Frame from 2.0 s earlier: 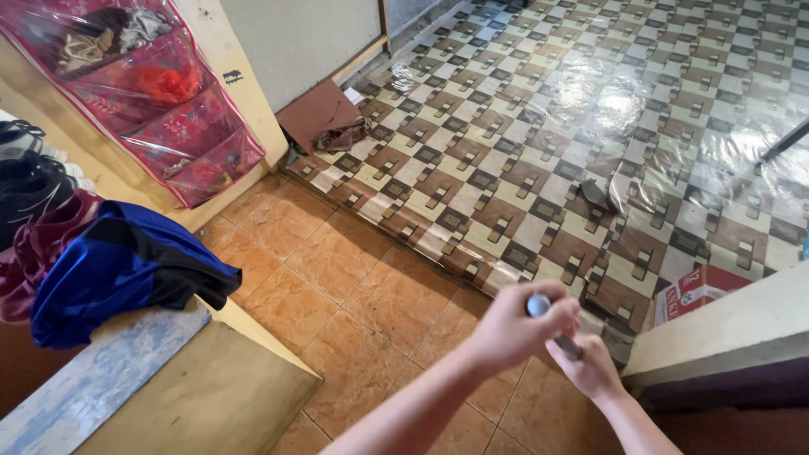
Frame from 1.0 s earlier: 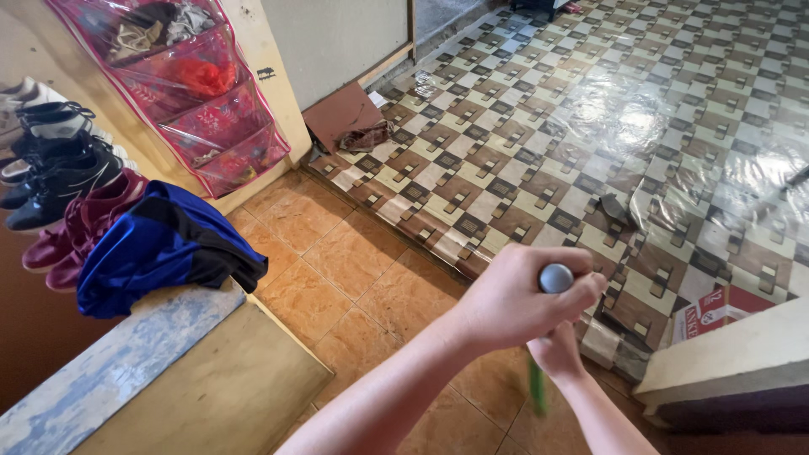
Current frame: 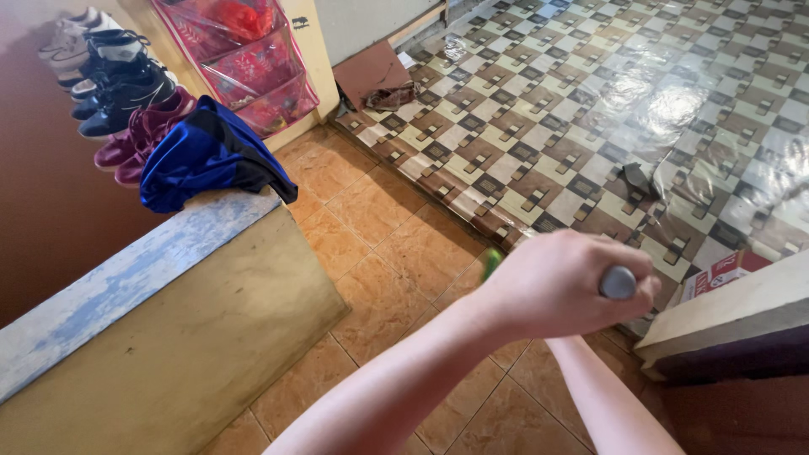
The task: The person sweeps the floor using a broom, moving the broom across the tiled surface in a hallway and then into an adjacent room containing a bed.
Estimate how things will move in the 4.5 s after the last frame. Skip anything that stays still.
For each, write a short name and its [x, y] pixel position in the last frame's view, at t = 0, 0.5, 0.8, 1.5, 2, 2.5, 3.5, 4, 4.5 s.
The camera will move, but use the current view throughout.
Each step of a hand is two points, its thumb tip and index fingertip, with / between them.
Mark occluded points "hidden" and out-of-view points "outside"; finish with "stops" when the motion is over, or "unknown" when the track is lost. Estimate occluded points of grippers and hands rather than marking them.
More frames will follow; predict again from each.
broom with gray handle and green bristles: [550, 278] [488, 334] [406, 272] [368, 334] [305, 264] [352, 399] [258, 362] [255, 312] [296, 231]
left hand: [648, 290]/[626, 301] [490, 286]/[479, 306] [436, 277]/[428, 288] [337, 265]/[336, 283] [332, 312]/[331, 313] [335, 326]/[339, 347] [231, 342]/[267, 348] [231, 280]/[262, 284] [291, 177]/[306, 201]
right hand: [509, 267]/[506, 273] [486, 324]/[488, 328] [401, 254]/[409, 251] [392, 327]/[398, 344] [329, 253]/[333, 271] [377, 371]/[381, 402] [295, 317]/[303, 340] [299, 288]/[303, 302] [316, 213]/[321, 233]

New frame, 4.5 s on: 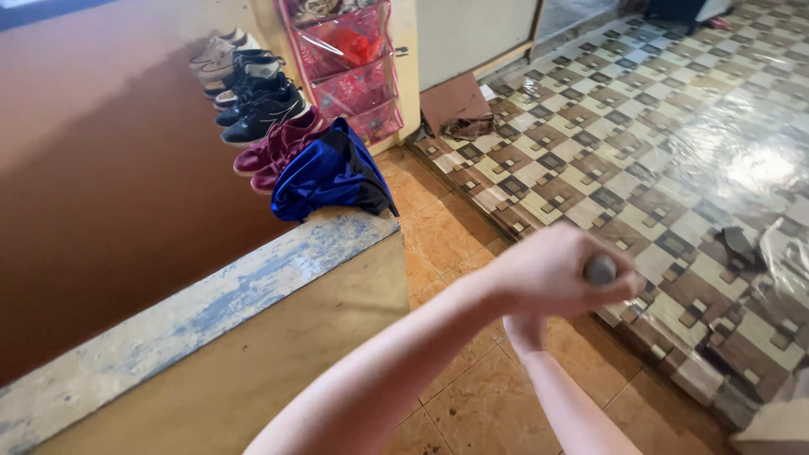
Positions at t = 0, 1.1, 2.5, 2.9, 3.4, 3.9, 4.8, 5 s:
broom with gray handle and green bristles: [525, 307] [359, 326] [243, 364] [328, 337] [396, 295] [358, 377] [352, 384] [354, 425]
left hand: [642, 283]/[627, 304] [397, 170]/[393, 197] [271, 264]/[277, 283] [340, 262]/[340, 269] [392, 209]/[392, 240] [423, 271]/[418, 281] [398, 270]/[403, 288] [400, 319]/[401, 327]
right hand: [504, 276]/[503, 297] [346, 324]/[346, 316] [220, 383]/[210, 363] [312, 336]/[299, 310] [378, 306]/[372, 301] [351, 370]/[334, 361] [331, 376]/[342, 366] [329, 419]/[349, 411]

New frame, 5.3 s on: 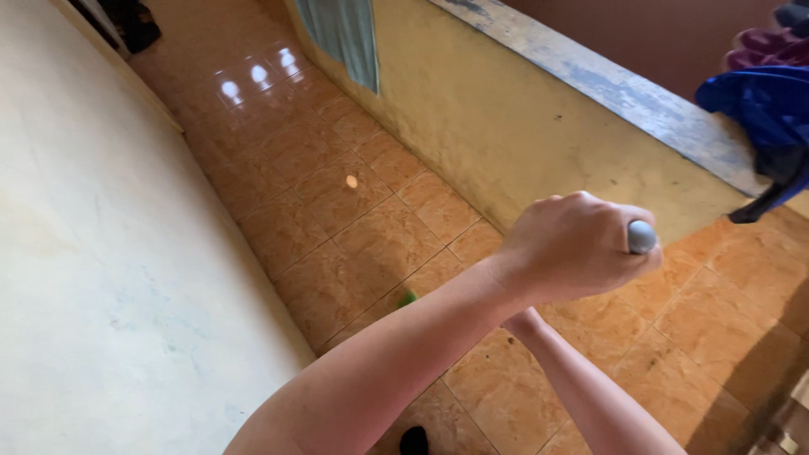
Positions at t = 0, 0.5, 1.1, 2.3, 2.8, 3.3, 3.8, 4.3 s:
broom with gray handle and green bristles: [506, 297] [650, 323] [747, 366] outside outside outside outside outside
left hand: [648, 243]/[631, 260] [788, 268]/[756, 296] outside outside outside outside outside outside
right hand: [477, 280]/[484, 285] [605, 294]/[606, 283] [656, 324]/[639, 291] outside outside outside outside outside

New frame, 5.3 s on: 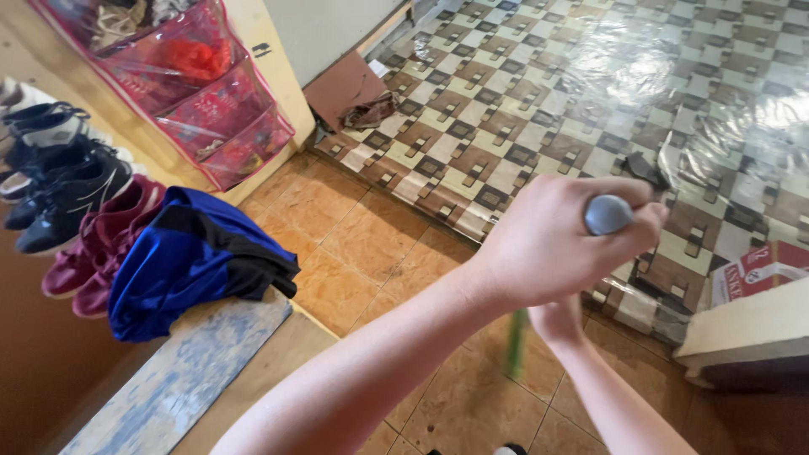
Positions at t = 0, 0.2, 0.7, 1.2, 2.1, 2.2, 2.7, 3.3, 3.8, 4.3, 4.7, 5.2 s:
broom with gray handle and green bristles: [546, 301] [614, 314] [572, 254] [627, 218] [535, 169] [530, 166] [530, 190] [430, 153] [385, 177] [350, 140] [324, 168] [305, 156]
left hand: [653, 220]/[620, 250] [638, 250]/[630, 268] [653, 181]/[629, 204] [713, 107]/[691, 136] [660, 125]/[649, 137] [647, 140]/[636, 151] [557, 74]/[555, 98] [477, 96]/[475, 108] [377, 63]/[390, 76] [372, 39]/[374, 67] [315, 34]/[330, 53] [327, 58]/[335, 82]
right hand: [523, 283]/[523, 293] [590, 307]/[590, 313] [533, 240]/[531, 237] [581, 223]/[574, 225] [519, 170]/[516, 168] [509, 165]/[508, 167] [501, 206]/[515, 222] [400, 158]/[412, 177] [381, 191]/[393, 205] [327, 140]/[339, 154] [321, 185]/[336, 200] [290, 164]/[300, 174]

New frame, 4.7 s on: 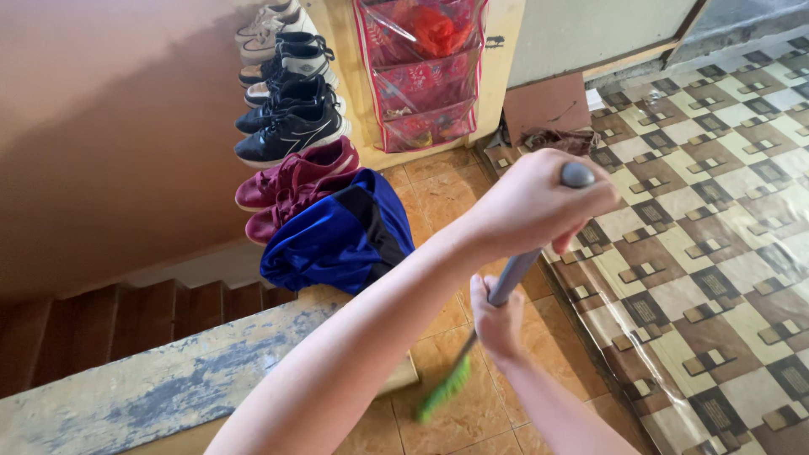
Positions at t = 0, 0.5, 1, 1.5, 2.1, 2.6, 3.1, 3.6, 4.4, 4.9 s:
broom with gray handle and green bristles: [498, 296] [485, 264] [463, 276] [470, 256] [517, 266] [555, 235] [633, 281] [621, 212] [621, 224] [605, 245]
left hand: [609, 196]/[608, 217] [601, 224]/[587, 244] [555, 187]/[555, 207] [561, 219]/[550, 235] [599, 190]/[603, 203] [700, 182]/[668, 209] [706, 194]/[693, 216] [758, 155]/[735, 179] [740, 149]/[722, 176] [691, 166]/[681, 188]
right hand: [477, 280]/[482, 306] [459, 238]/[462, 252] [453, 265]/[452, 280] [455, 235]/[457, 246] [508, 261]/[504, 276] [523, 218]/[524, 234] [606, 279]/[606, 298] [593, 195]/[590, 203] [588, 221]/[590, 243] [575, 245]/[584, 266]

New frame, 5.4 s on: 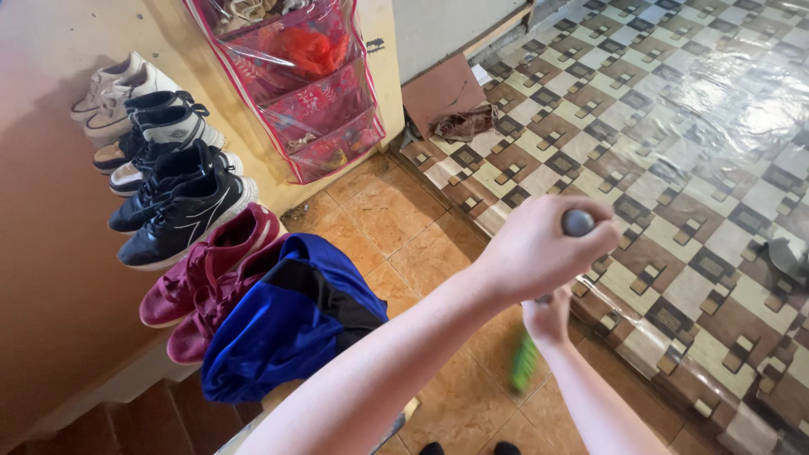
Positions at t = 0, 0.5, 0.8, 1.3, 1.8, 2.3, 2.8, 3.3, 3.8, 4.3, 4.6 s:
broom with gray handle and green bristles: [542, 300] [530, 316] [549, 375] [482, 300] [561, 294] [524, 186] [561, 200] [485, 174] [552, 190] [489, 154] [460, 123]
left hand: [607, 234]/[596, 257] [607, 262]/[591, 288] [596, 291]/[585, 316] [637, 300]/[598, 320] [594, 224]/[589, 245] [621, 125]/[614, 131] [598, 88]/[590, 119] [594, 113]/[588, 120] [572, 76]/[565, 103] [502, 48]/[501, 75] [496, 43]/[497, 62]
right hand: [523, 279]/[519, 274] [509, 282]/[511, 284] [530, 345]/[539, 373] [471, 269]/[471, 283] [540, 283]/[545, 294] [481, 189]/[482, 200] [526, 215]/[542, 232] [460, 183]/[462, 192] [525, 205]/[539, 224] [466, 174]/[470, 180] [476, 94]/[466, 96]

